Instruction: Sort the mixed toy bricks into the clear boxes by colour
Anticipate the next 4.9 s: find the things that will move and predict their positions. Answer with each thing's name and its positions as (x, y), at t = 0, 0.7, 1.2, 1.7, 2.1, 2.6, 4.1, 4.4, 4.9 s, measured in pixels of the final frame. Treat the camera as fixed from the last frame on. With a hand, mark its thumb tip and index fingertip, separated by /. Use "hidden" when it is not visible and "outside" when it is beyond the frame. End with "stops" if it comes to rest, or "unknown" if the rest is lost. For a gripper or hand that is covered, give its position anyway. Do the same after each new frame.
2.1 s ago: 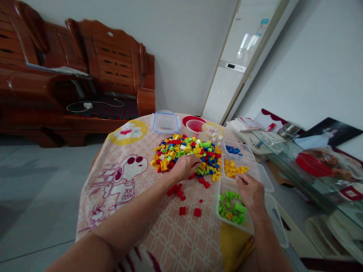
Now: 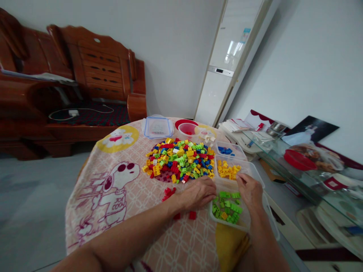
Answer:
long green brick stack: hidden hidden hidden (189, 158) (211, 187) (212, 191) stops
left hand: (217, 198)/(216, 201) (211, 190)/(210, 193) (182, 161)/(185, 157) (188, 156)/(190, 151) (210, 182)/(213, 178) (195, 167)/(199, 165) (206, 182)/(213, 178) (187, 163)/(191, 161) (181, 170)/(182, 169)

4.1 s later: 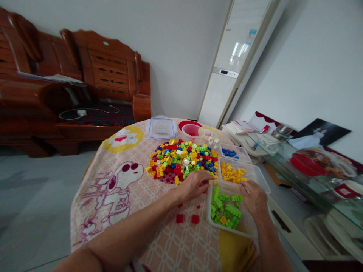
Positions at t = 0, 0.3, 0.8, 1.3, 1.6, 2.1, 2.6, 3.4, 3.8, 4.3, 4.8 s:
small green brick: hidden hidden hidden hidden hidden hidden hidden hidden hidden (196, 169) (209, 177)
left hand: (209, 185)/(217, 181) (190, 165)/(195, 162) (184, 172)/(185, 170) (185, 168)/(188, 168) (202, 179)/(206, 180) (211, 187)/(218, 188) (189, 172)/(191, 170) (212, 190)/(216, 189) (207, 180)/(213, 177) (194, 174)/(199, 172) (209, 181)/(212, 176)

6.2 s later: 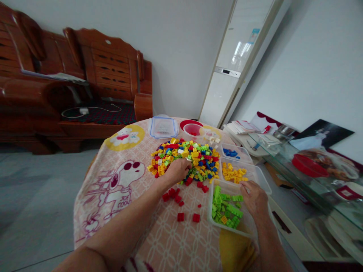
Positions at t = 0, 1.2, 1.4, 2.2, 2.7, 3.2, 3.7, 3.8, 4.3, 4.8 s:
left hand: (186, 170)/(190, 170) (194, 170)/(198, 170) (185, 171)/(189, 171) (181, 177)/(186, 177) (208, 180)/(209, 181) (200, 169)/(203, 168) (180, 163)/(184, 161) (184, 170)/(188, 169) (186, 188)/(189, 186) (182, 199)/(187, 195)
right hand: (242, 185)/(239, 184) (242, 185)/(238, 184) (242, 185)/(238, 184) (242, 185)/(238, 184) (241, 185)/(238, 184) (242, 184)/(237, 184) (243, 188)/(237, 185) (244, 190)/(238, 184) (246, 191)/(240, 183) (247, 193)/(238, 184)

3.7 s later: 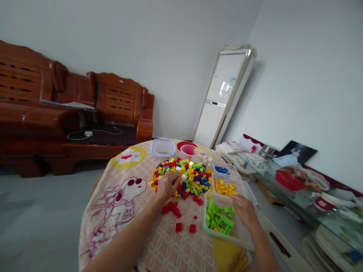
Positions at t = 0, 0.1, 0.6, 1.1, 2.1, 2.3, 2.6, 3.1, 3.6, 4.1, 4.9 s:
left hand: (178, 178)/(182, 177) (182, 184)/(185, 183) (183, 201)/(186, 199) (180, 211)/(184, 208) (178, 198)/(181, 192) (180, 196)/(182, 196) (204, 202)/(207, 200) (190, 191)/(191, 186) (186, 191)/(192, 183) (188, 194)/(191, 186) (203, 201)/(208, 195)

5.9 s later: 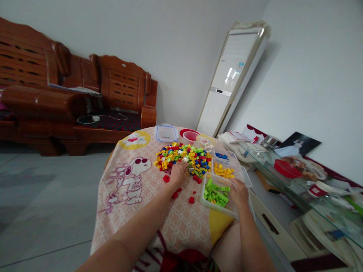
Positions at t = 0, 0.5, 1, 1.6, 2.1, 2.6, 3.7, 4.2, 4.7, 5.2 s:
left hand: (185, 169)/(190, 166) (188, 170)/(190, 170) (191, 174)/(192, 171) (209, 185)/(216, 184) (194, 176)/(197, 171) (195, 177)/(198, 174) (214, 195)/(217, 196) (215, 202)/(215, 203) (221, 168)/(224, 162) (208, 169)/(215, 165)

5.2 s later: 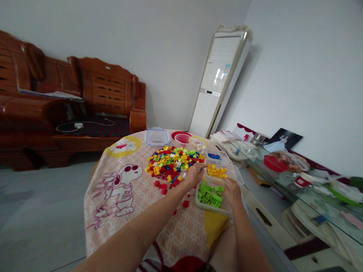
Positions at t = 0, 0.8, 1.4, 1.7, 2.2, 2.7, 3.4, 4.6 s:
left hand: (201, 171)/(207, 167) (178, 167)/(183, 163) (158, 171)/(161, 163) (160, 170)/(163, 164) (188, 174)/(193, 173) (192, 172)/(194, 170) (204, 186)/(208, 180) (186, 177)/(190, 174)

